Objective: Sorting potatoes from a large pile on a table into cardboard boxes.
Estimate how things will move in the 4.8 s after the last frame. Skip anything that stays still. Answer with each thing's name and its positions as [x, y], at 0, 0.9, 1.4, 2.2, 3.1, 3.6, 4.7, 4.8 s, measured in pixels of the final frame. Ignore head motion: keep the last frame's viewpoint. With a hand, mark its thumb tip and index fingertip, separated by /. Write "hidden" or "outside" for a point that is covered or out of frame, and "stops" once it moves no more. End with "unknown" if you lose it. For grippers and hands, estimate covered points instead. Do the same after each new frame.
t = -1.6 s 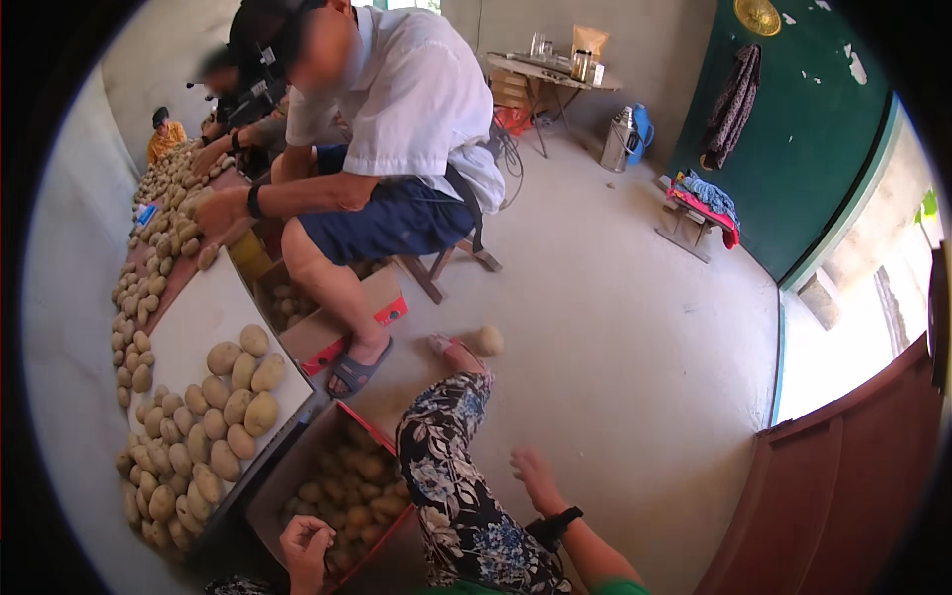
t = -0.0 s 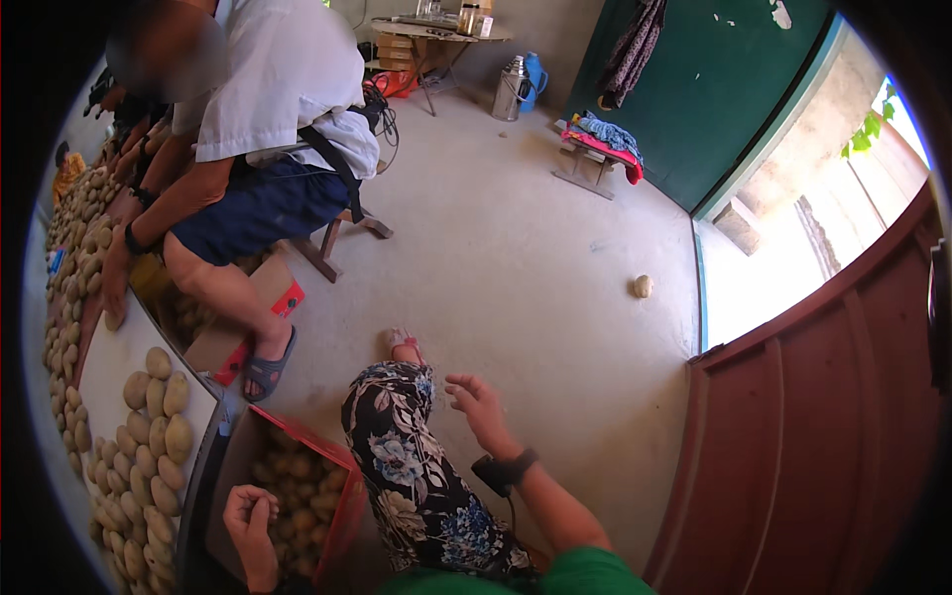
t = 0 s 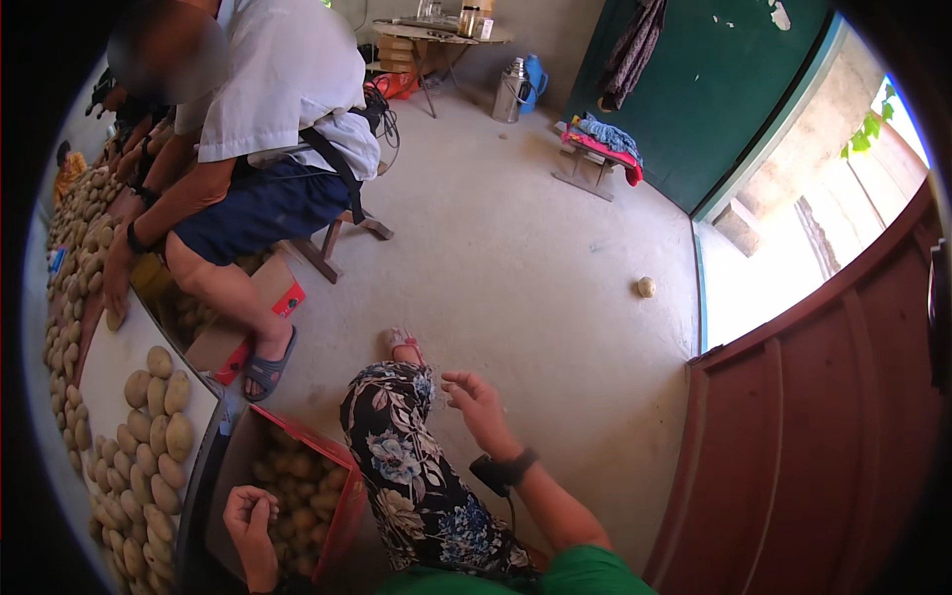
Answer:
left hand: [263, 500]/[263, 498] [230, 572]/[225, 564] [215, 594]/[221, 590] outside/[143, 589] [137, 567]/[124, 552] [134, 568]/[122, 559] [140, 585]/[131, 579] [139, 585]/[130, 580]
right hand: [452, 391]/[445, 381] [127, 570]/[124, 562] outside [288, 468]/[285, 462] [313, 463]/[311, 446] [292, 532]/[283, 511] [111, 468]/[112, 447] [109, 472]/[109, 449]

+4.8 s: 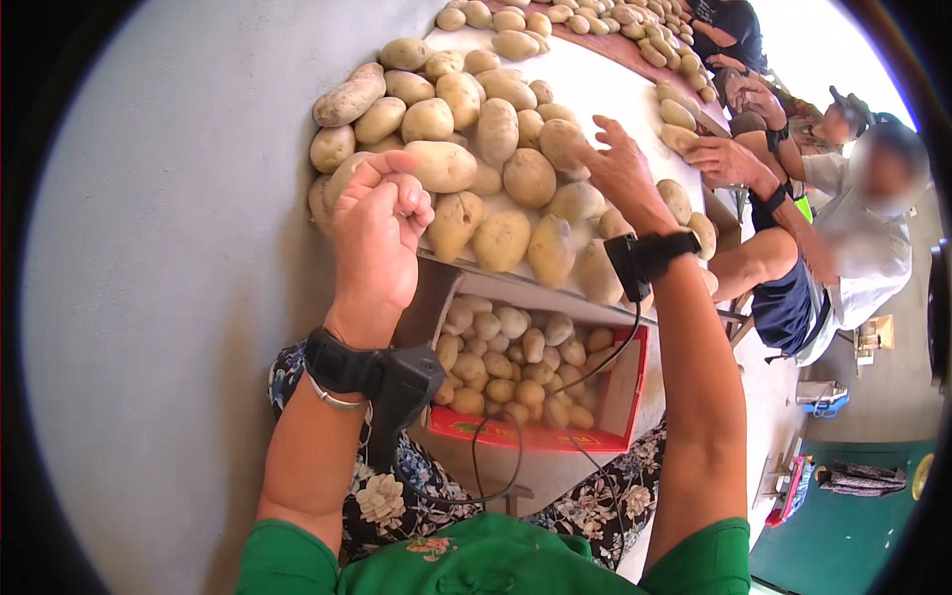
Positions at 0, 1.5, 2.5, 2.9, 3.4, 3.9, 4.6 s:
round yellow potato: hidden [536, 193] [510, 182] stops
left hand: [404, 179]/[412, 157] [414, 192]/[421, 170] [411, 186]/[420, 164] [409, 193]/[415, 174] [446, 203]/[448, 184] [447, 179]/[460, 158] [499, 194]/[531, 148]
right hand: [580, 135]/[592, 132] [531, 215]/[550, 175] [541, 353]/[544, 335] [545, 331]/[555, 320] [539, 324]/[549, 327] [589, 352]/[587, 328] [521, 183]/[561, 154]

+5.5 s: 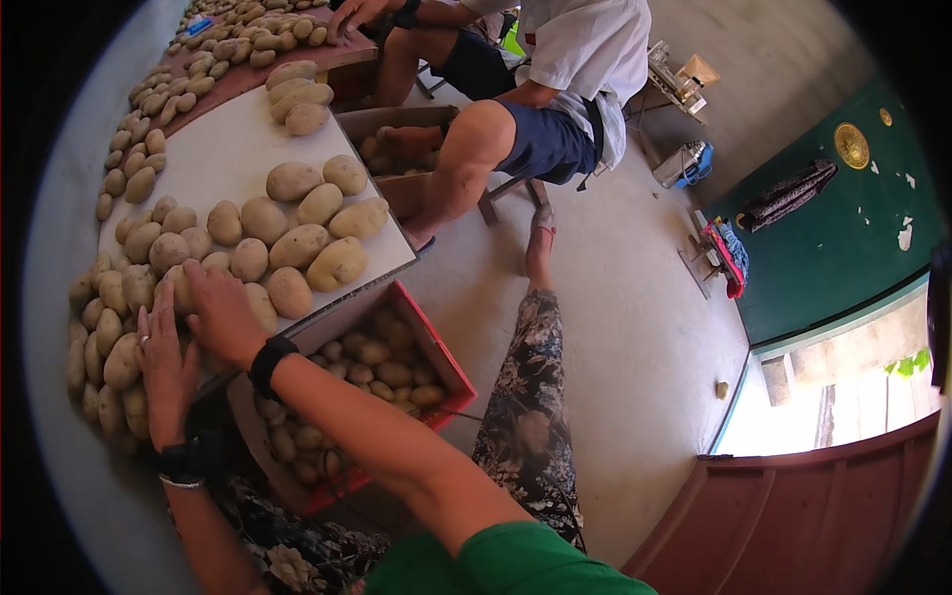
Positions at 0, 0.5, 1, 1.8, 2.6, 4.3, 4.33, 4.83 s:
long pale yellow potato: hidden hidden hidden hidden hidden [337, 368] [326, 355] [234, 223]
left hand: [187, 340]/[170, 283] [178, 335]/[161, 283] [148, 352]/[134, 320] [131, 369]/[121, 346] [124, 358]/[114, 340] [149, 400]/[137, 386] [148, 402]/[136, 387] [134, 408]/[123, 395]
right hand: [193, 320]/[190, 268] [192, 328]/[188, 265] [616, 389]/[617, 382] [556, 329]/[554, 312] [428, 371]/[420, 344] [342, 384]/[337, 363] [334, 366]/[329, 343] [237, 218]/[258, 210]

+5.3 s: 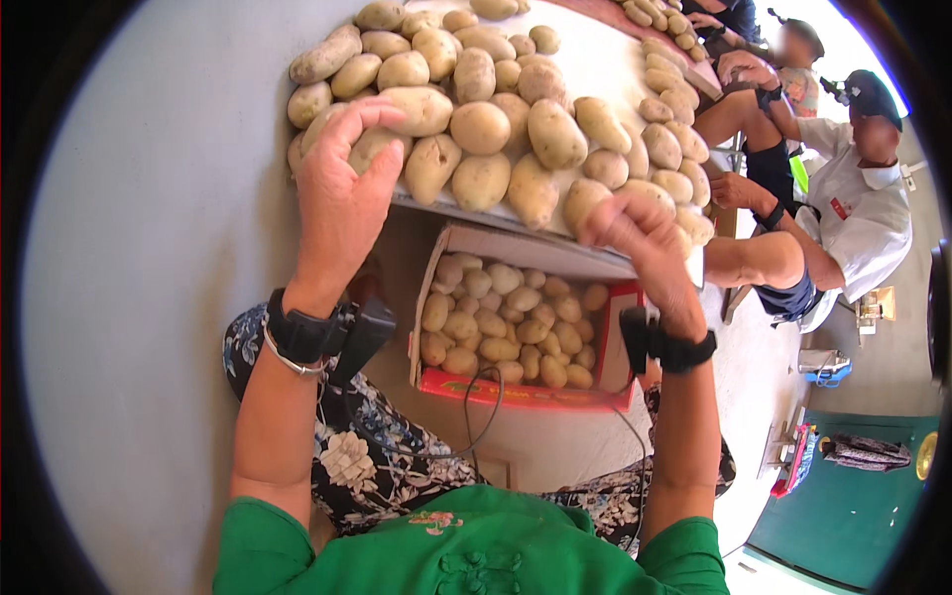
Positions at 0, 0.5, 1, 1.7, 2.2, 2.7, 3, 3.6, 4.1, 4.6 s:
pinkish round potato: hidden hidden hidden [627, 182] [604, 167] stops
small oval potato: hidden hidden hidden hidden hidden hidden hidden hidden [657, 270] [666, 161]
left hand: [394, 143]/[399, 121] [400, 150]/[408, 127] [414, 153]/[421, 131] [412, 153]/[415, 131] [414, 159]/[419, 137] [469, 173]/[480, 155] [493, 179]/[505, 160] [499, 182]/[512, 163] [495, 176]/[507, 156] [463, 162]/[474, 142]
right hand: [599, 227]/[593, 230] [486, 375]/[498, 371] [494, 369]/[500, 369] [613, 206]/[636, 172] [676, 278]/[667, 276] [585, 313]/[603, 291] [577, 309]/[580, 300] [574, 313]/[574, 302] [659, 287]/[663, 250] [674, 172]/[684, 167]

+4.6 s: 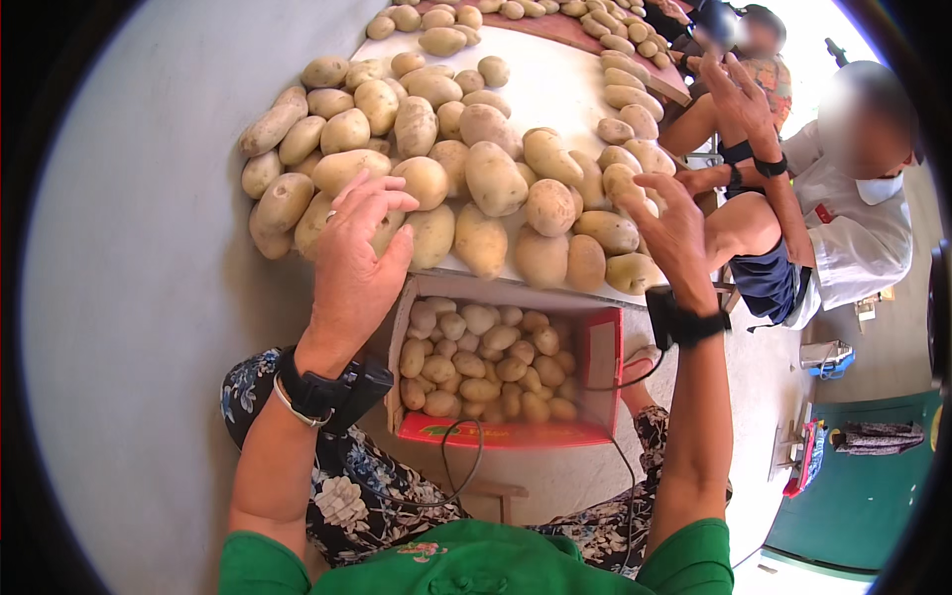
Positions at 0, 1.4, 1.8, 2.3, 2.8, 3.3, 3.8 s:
oblong yellow potato: hidden [643, 312] [661, 190] stops
oblong tan potato: hidden hidden hidden hidden hidden [632, 318] [649, 221]
left hand: [398, 229]/[406, 208] [432, 237]/[442, 222] [415, 225]/[422, 206] [417, 225]/[427, 208] [412, 230]/[422, 212] [419, 234]/[426, 217] [411, 226]/[419, 206]
right hand: [629, 200]/[642, 191] [646, 326]/[657, 293] [663, 189]/[683, 179] [586, 335]/[584, 334] [504, 366]/[507, 356] [630, 335]/[650, 299] [656, 233]/[675, 214]

